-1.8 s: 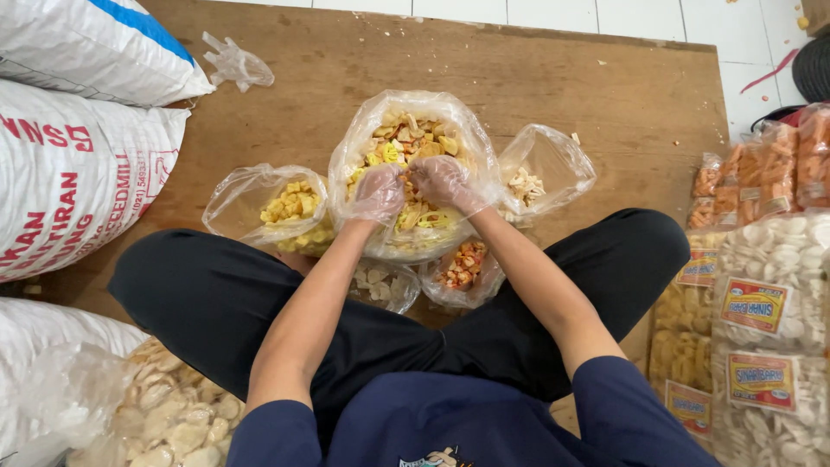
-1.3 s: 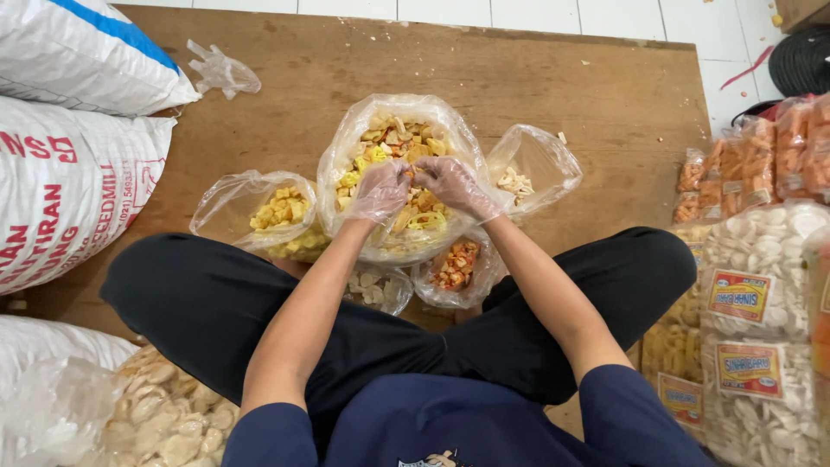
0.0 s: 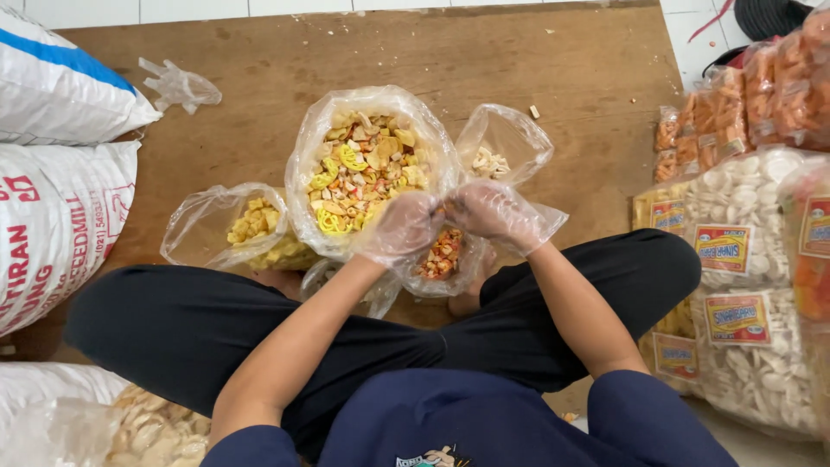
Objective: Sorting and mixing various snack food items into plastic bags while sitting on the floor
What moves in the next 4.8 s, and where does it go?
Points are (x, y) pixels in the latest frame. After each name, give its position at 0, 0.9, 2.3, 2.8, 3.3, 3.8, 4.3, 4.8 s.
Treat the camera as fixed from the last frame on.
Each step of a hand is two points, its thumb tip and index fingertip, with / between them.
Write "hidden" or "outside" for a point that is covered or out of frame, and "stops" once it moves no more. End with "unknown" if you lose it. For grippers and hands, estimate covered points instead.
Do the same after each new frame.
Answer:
left hand: (435, 218)/(443, 215) (455, 244)/(444, 241) (352, 200)/(353, 200) (359, 197)/(357, 196) (360, 198)/(356, 201) (362, 196)/(359, 198) (363, 205)/(361, 207) (356, 176)/(363, 176)
right hand: (443, 219)/(458, 216) (462, 239)/(470, 232) (384, 160)/(400, 165) (373, 170)/(386, 168) (376, 183)/(376, 182) (373, 168)/(366, 168) (383, 166)/(384, 167) (377, 167)/(377, 167)

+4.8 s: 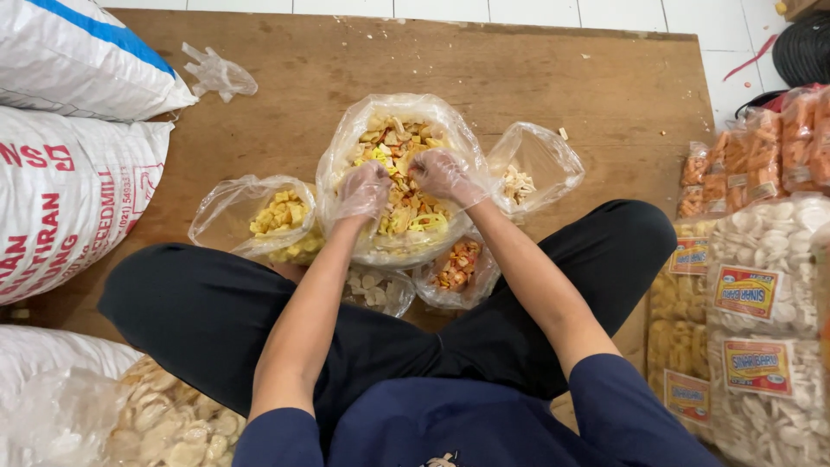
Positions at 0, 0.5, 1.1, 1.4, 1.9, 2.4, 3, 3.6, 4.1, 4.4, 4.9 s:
left hand: (388, 183)/(394, 183) (395, 169)/(393, 165) (395, 183)/(400, 171) (398, 180)/(399, 167) (420, 182)/(418, 175) (474, 228)/(468, 227) (499, 248)/(484, 248) (490, 243)/(481, 239) (454, 227)/(448, 224) (413, 212)/(411, 207) (379, 195)/(373, 184)
right hand: (407, 175)/(407, 175) (399, 182)/(399, 182) (401, 178)/(397, 172) (401, 173)/(397, 167) (417, 183)/(411, 178) (468, 230)/(470, 226) (484, 253)/(487, 245) (479, 245)/(483, 239) (451, 222)/(450, 214) (422, 206)/(422, 198) (394, 182)/(388, 164)

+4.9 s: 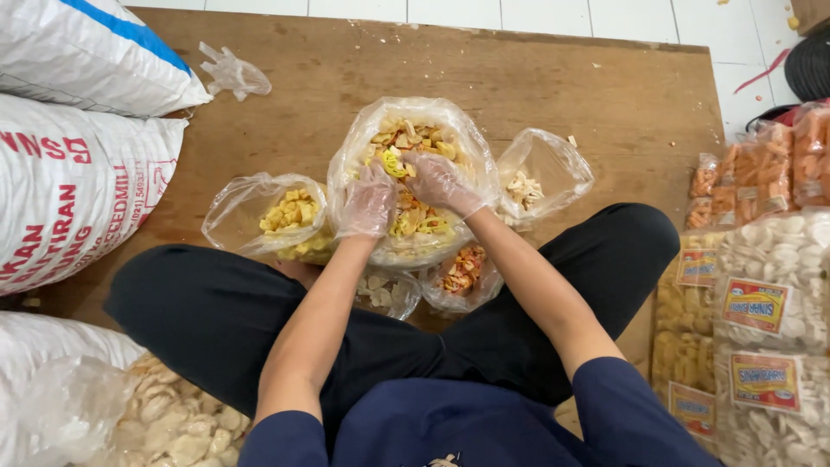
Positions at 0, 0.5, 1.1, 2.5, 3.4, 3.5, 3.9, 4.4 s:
yellow lattice cracker: (393, 163) (393, 166) (421, 179) stops
left hand: (389, 196)/(383, 185) (385, 186)/(371, 166) (382, 191)/(381, 182) (430, 183)/(433, 177) (478, 248)/(470, 245) (480, 253)/(471, 247) (480, 257)/(482, 242) (482, 258)/(473, 250)
right hand: (403, 184)/(398, 166) (405, 179)/(389, 154) (404, 196)/(395, 182) (432, 174)/(431, 168) (479, 243)/(487, 230) (479, 248)/(490, 232) (483, 258)/(491, 244) (495, 255)/(500, 247)

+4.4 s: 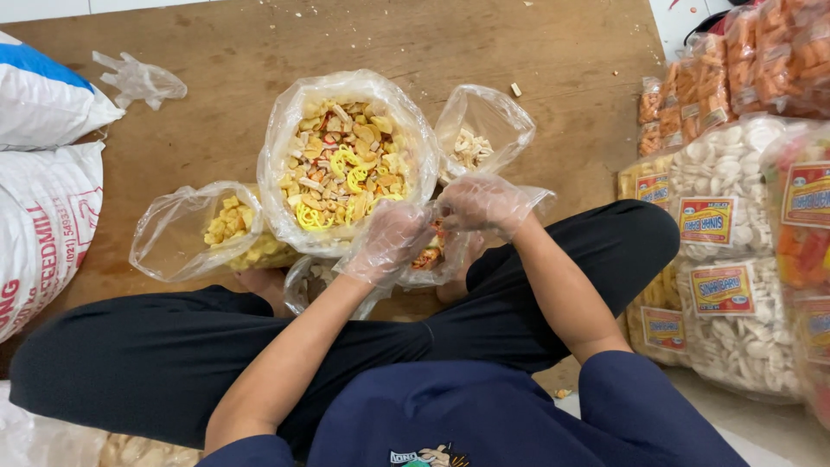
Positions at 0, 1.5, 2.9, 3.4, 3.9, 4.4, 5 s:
handful of red-orange snack pieces: hidden hidden (337, 140) (374, 153) (419, 189) (431, 207) (437, 222)
left hand: (435, 233)/(424, 227) (346, 170)/(343, 172) (327, 168)/(331, 161) (358, 169)/(360, 161) (412, 203)/(416, 201) (430, 220)/(430, 217) (434, 231)/(432, 224)
right hand: (443, 229)/(448, 220) (327, 156)/(323, 140) (334, 145)/(327, 143) (367, 161)/(364, 156) (420, 196)/(418, 187) (431, 218)/(435, 210) (441, 230)/(438, 221)

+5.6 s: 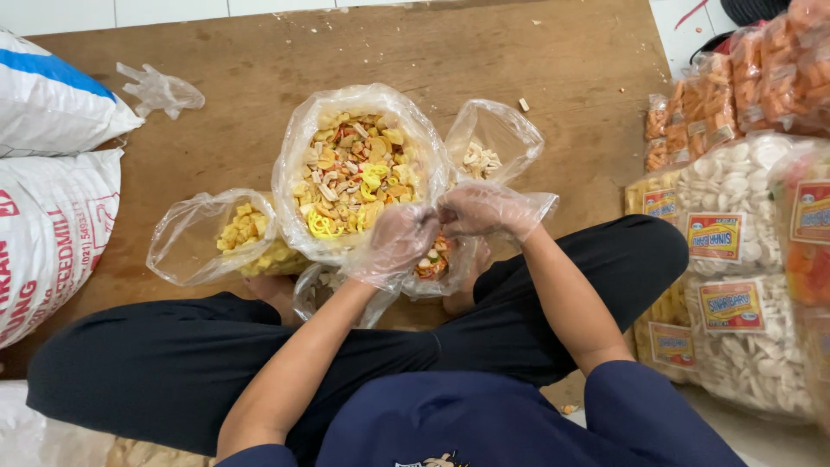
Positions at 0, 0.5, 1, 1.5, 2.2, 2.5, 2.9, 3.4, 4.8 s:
left hand: (432, 222)/(435, 226) (348, 178)/(352, 169) (352, 196)/(356, 179) (359, 192)/(359, 184) (359, 196)/(365, 184) (357, 197)/(359, 193) (353, 193)/(354, 196) (359, 191)/(358, 191) (352, 197)/(342, 190)
right hand: (446, 236)/(444, 223) (384, 175)/(373, 171) (359, 166)/(367, 160) (364, 178)/(355, 170) (368, 185)/(369, 178) (366, 188)/(364, 183) (363, 191)/(361, 186) (358, 197)/(358, 192) (370, 195)/(367, 190)

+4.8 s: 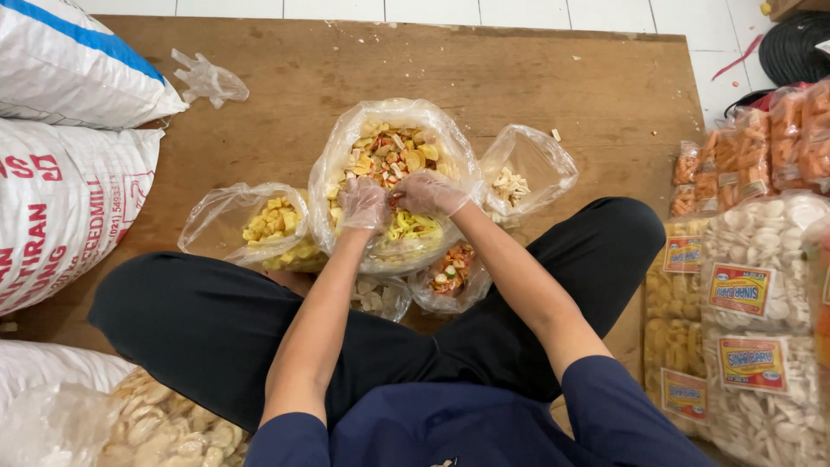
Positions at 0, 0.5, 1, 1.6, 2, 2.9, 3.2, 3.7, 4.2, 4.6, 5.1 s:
handful of red-orange snack pieces: (394, 196) (396, 183) (400, 179) (397, 174) (419, 187) (482, 245) hidden hidden hidden hidden hidden
left hand: (387, 208)/(378, 199) (388, 197)/(388, 197) (387, 189)/(389, 187) (397, 184)/(396, 179) (419, 196)/(417, 192) (475, 258)/(474, 253) (478, 263)/(475, 255) (469, 249)/(462, 251) (401, 207)/(400, 210) (379, 215)/(382, 206) (393, 229)/(385, 213)
right hand: (405, 208)/(402, 202) (397, 210)/(397, 202) (406, 196)/(397, 190) (409, 181)/(395, 178) (427, 198)/(415, 189) (486, 255)/(487, 253) (493, 261)/(495, 258) (482, 257)/(486, 254) (436, 211)/(434, 205) (403, 201)/(399, 195) (403, 201)/(400, 191)

